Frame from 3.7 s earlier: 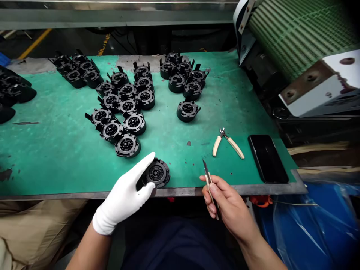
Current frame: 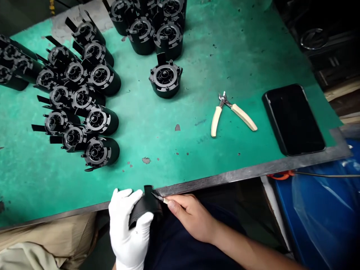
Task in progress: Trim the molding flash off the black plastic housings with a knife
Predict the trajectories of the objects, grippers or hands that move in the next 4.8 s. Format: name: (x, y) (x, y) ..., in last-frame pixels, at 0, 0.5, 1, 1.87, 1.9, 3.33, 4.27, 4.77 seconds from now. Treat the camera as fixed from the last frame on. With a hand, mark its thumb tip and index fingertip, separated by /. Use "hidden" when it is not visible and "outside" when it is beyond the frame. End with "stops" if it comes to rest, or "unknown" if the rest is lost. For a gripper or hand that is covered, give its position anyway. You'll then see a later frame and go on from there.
black round plastic housing: (145, 206) (150, 210) (154, 224) (144, 207) (144, 208) (146, 206) (76, 145) (37, 111)
small trimming knife: (162, 199) (175, 212) (169, 207) (161, 200) (162, 200) (162, 201) hidden hidden
left hand: (149, 211)/(140, 195) (150, 216)/(142, 203) (165, 265)/(139, 219) (156, 205)/(147, 201) (156, 205)/(147, 201) (156, 209)/(156, 213) (8, 84)/(6, 85) (136, 68)/(117, 26)
right hand: (169, 202)/(171, 217) (164, 229)/(161, 199) (162, 216)/(153, 220) (166, 202)/(161, 214) (166, 202)/(163, 215) (167, 202)/(177, 215) unknown

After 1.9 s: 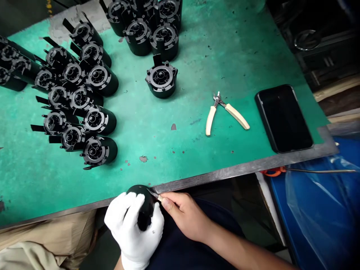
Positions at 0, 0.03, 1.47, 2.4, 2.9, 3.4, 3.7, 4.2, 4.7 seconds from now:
black round plastic housing: (142, 204) (142, 204) (143, 203) (74, 145) (34, 111) stops
black round plastic housing: (161, 79) (161, 79) (161, 79) (161, 79) (161, 79) (165, 130) (153, 171) (151, 168) (149, 160)
small trimming knife: (158, 197) (158, 197) (159, 197) hidden hidden (236, 194) (208, 181) (198, 174) (204, 167)
left hand: (153, 202)/(144, 197) (153, 202)/(144, 197) (153, 206)/(152, 209) (6, 85)/(4, 86) (130, 70)/(112, 30) (171, 135)/(168, 108) (164, 186)/(136, 153) (169, 179)/(126, 152) (150, 177)/(135, 146)
right hand: (163, 198)/(158, 210) (163, 198)/(159, 211) (163, 198)/(173, 210) unknown

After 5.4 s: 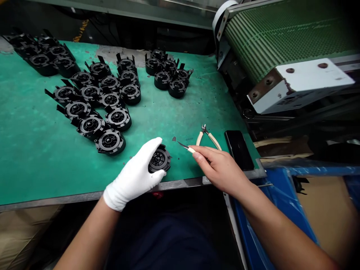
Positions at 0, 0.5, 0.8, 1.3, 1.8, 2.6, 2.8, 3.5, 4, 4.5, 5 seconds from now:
black round plastic housing: (160, 160) (159, 157) (159, 156) (147, 162) (149, 161) (152, 164) (152, 164) (152, 164) (156, 163) stops
small trimming knife: (189, 149) (177, 156) (183, 141) (189, 149) (176, 130) (166, 163) (165, 163) (166, 164) (175, 161) (167, 164) (167, 164)
left hand: (159, 167)/(159, 140) (172, 167)/(153, 136) (169, 164)/(156, 136) (154, 168)/(134, 140) (155, 167)/(142, 142) (165, 172)/(148, 144) (165, 171)/(149, 145) (164, 169)/(148, 145) (166, 177)/(159, 143) (170, 172)/(150, 145) (171, 171)/(149, 145)
right hand: (197, 153)/(189, 147) (184, 159)/(178, 154) (191, 144)/(190, 142) (192, 153)/(186, 151) (182, 133)/(181, 132) (175, 168)/(167, 161) (174, 168)/(167, 161) (174, 171)/(169, 163) (181, 168)/(173, 163) (173, 167)/(170, 165) (174, 165)/(173, 163)

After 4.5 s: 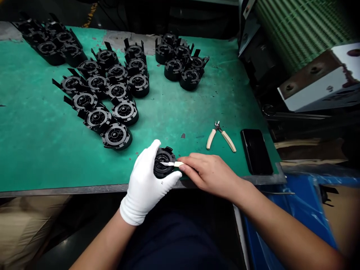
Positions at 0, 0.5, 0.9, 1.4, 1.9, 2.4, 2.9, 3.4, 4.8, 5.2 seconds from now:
small trimming knife: (175, 164) (175, 163) (181, 164) (176, 168) (177, 163) (189, 157) (184, 154) (180, 162) (175, 142) (180, 164)
left hand: (178, 173)/(158, 143) (179, 171)/(157, 143) (178, 173)/(158, 143) (177, 170)/(160, 143) (178, 171)/(160, 143) (175, 173)/(167, 173) (175, 171)/(164, 169) (177, 170)/(157, 146) (178, 202)/(157, 174) (171, 177)/(158, 141)
right hand: (182, 167)/(178, 164) (183, 165)/(182, 163) (186, 170)/(178, 167) (183, 174)/(181, 178) (185, 169)/(189, 174) (200, 161)/(191, 158) (194, 158)/(184, 152) (191, 166)/(181, 160) (180, 154)/(172, 147) (190, 171)/(182, 162)

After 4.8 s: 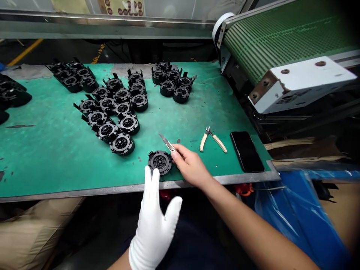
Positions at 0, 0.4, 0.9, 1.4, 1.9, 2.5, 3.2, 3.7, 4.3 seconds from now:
black round plastic housing: (160, 163) (160, 164) (159, 164) (154, 168) (154, 169) (157, 170) (159, 171) stops
small trimming knife: (170, 146) (176, 165) (174, 170) (163, 164) (174, 172) (170, 184) (170, 183) (173, 171) (177, 173)
left hand: (174, 196)/(155, 171) (168, 175)/(156, 145) (170, 175)/(155, 150) (164, 178)/(148, 158) (161, 185)/(148, 150) (168, 183)/(155, 155) (173, 183)/(153, 157) (172, 181)/(154, 157) (175, 178)/(156, 158)
right hand: (174, 154)/(168, 150) (184, 170)/(178, 163) (181, 178)/(175, 174) (169, 170)/(163, 163) (181, 178)/(174, 174) (178, 189)/(172, 185) (179, 191)/(169, 182) (181, 176)/(176, 167) (185, 177)/(179, 171)

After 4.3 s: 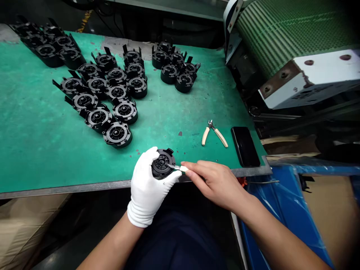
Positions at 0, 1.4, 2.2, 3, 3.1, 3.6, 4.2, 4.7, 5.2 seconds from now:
small trimming knife: (180, 168) (181, 166) (180, 177) (177, 172) (177, 172) (178, 175) (187, 160) (180, 158) (177, 155)
left hand: (179, 173)/(159, 152) (171, 173)/(169, 140) (180, 176)/(161, 148) (180, 176)/(162, 148) (180, 176)/(162, 148) (180, 176)/(166, 144) (176, 165)/(159, 138) (172, 165)/(159, 138) (173, 163)/(159, 140)
right hand: (188, 172)/(181, 165) (191, 165)/(185, 160) (190, 185)/(179, 174) (188, 180)/(178, 171) (188, 180)/(178, 171) (188, 180)/(178, 180) (196, 162)/(186, 158) (188, 158)/(181, 153) (185, 160)/(180, 154)

